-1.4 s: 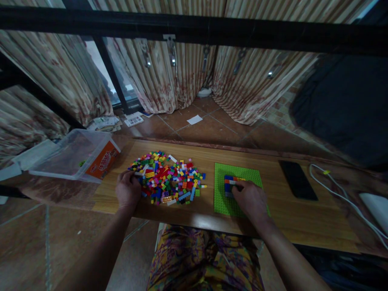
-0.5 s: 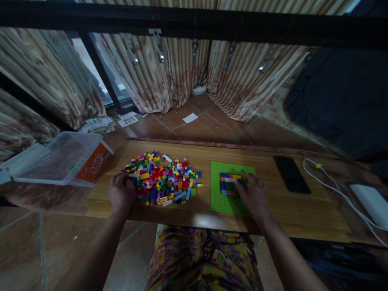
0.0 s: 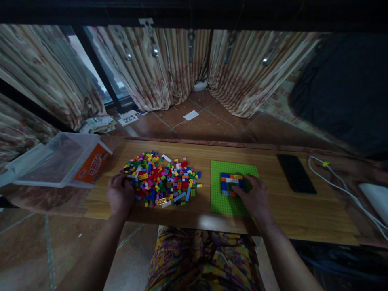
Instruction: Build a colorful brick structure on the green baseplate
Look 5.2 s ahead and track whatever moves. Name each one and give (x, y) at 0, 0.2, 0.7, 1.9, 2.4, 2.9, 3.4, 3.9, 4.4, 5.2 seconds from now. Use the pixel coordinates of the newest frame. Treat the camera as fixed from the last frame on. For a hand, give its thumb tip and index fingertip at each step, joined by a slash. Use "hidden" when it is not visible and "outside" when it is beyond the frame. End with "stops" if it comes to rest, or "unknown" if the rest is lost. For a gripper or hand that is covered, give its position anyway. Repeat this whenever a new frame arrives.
right hand: (234, 185)/(243, 177) (234, 185)/(242, 176) (226, 191)/(227, 181) (227, 203)/(230, 187) (233, 199)/(230, 185) (237, 192)/(234, 178) (234, 193)/(231, 178) (242, 185)/(239, 180) (234, 189)/(236, 190) (235, 187)/(236, 189)

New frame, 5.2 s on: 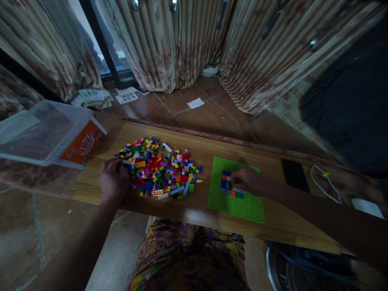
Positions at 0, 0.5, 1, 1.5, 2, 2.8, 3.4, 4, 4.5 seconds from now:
right hand: (235, 187)/(237, 190) (239, 181)/(240, 185) (239, 176)/(239, 182) (260, 177)/(255, 177) (237, 187)/(242, 188) (237, 191)/(243, 188) (232, 181)/(243, 190) (234, 178)/(243, 186) (197, 204)/(193, 200)

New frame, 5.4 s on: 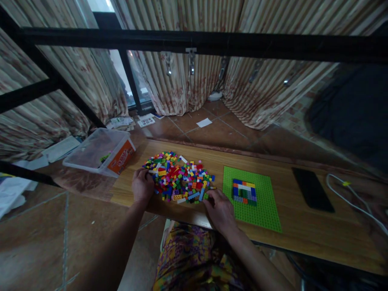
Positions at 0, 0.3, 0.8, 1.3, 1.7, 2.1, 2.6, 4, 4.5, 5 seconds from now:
small purple brick: hidden hidden hidden hidden hidden hidden hidden (208, 204) (216, 203) (252, 193)
right hand: (207, 200)/(205, 196) (209, 200)/(205, 194) (207, 198)/(203, 192) (195, 201)/(192, 198) (171, 201)/(173, 195) (179, 198)/(177, 198) (194, 192)/(189, 191) (209, 202)/(207, 200) (216, 205)/(216, 201) (254, 195)/(253, 192)

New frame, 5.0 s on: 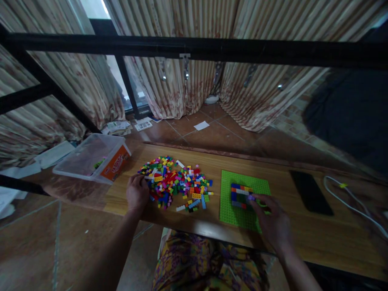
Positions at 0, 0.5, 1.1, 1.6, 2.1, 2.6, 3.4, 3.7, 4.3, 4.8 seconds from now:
small purple brick: (251, 198) (241, 193) (240, 194) hidden hidden hidden hidden hidden hidden (244, 196)
right hand: (253, 201)/(253, 197) (241, 195)/(240, 192) (241, 195)/(239, 192) (246, 192)/(252, 184) (242, 191)/(256, 184) (240, 191)/(252, 184) (240, 187)/(253, 180) (239, 186)/(251, 178) (219, 190)/(226, 178) (176, 198)/(178, 185)

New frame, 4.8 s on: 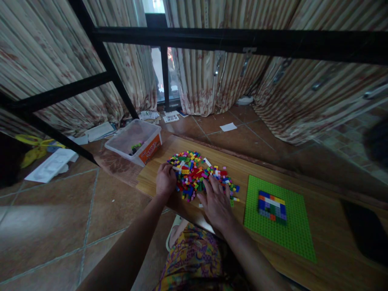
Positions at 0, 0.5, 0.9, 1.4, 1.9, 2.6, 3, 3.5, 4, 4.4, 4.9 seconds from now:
small light blue brick: hidden hidden hidden hidden hidden hidden hidden (198, 175) (213, 189) (221, 212) (217, 230)
small red brick: hidden hidden hidden hidden hidden hidden hidden (202, 174) (217, 186) (226, 209) (224, 230)
left hand: (172, 169)/(176, 167) (172, 170)/(175, 167) (172, 169)/(175, 168) (171, 170)/(175, 168) (171, 171)/(176, 170) (169, 173)/(175, 173) (170, 172)/(175, 172) (170, 171)/(175, 171) (168, 168)/(169, 166) (204, 209)/(203, 201) (220, 239)/(215, 235)
right hand: (200, 193)/(203, 181) (211, 203)/(212, 193) (213, 191)/(217, 180) (198, 188)/(199, 177) (203, 182)/(205, 173) (201, 182)/(199, 179) (184, 170)/(181, 166) (204, 175)/(200, 168) (216, 189)/(213, 183) (223, 213)/(219, 205) (222, 234)/(216, 221)

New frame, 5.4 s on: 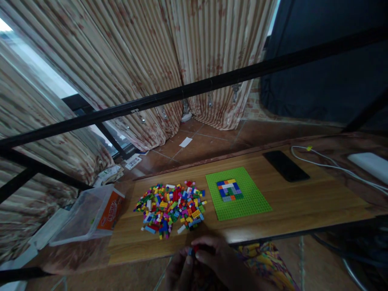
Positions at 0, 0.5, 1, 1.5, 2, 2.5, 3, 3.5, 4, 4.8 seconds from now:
small light blue brick: (190, 251) (170, 237) (184, 224) (222, 196) (227, 193) (224, 191) hidden hidden hidden hidden
small red brick: (196, 248) (181, 209) hidden hidden hidden hidden hidden hidden hidden hidden
left hand: (192, 256)/(193, 254) (174, 240)/(172, 238) (185, 229)/(183, 221) (222, 200)/(224, 196) (226, 196)/(228, 192) (224, 195)/(225, 188) (228, 193)/(221, 191) (230, 196)/(221, 191) (200, 237)/(197, 226) (185, 233)/(185, 229)
right hand: (197, 252)/(191, 245) (183, 212)/(175, 206) (216, 214)/(211, 213) (275, 204)/(270, 199) (272, 203)/(267, 200) (272, 203)/(268, 200) (272, 204)/(268, 200) (273, 207)/(268, 201) (275, 206)/(271, 200) (201, 221)/(197, 208)

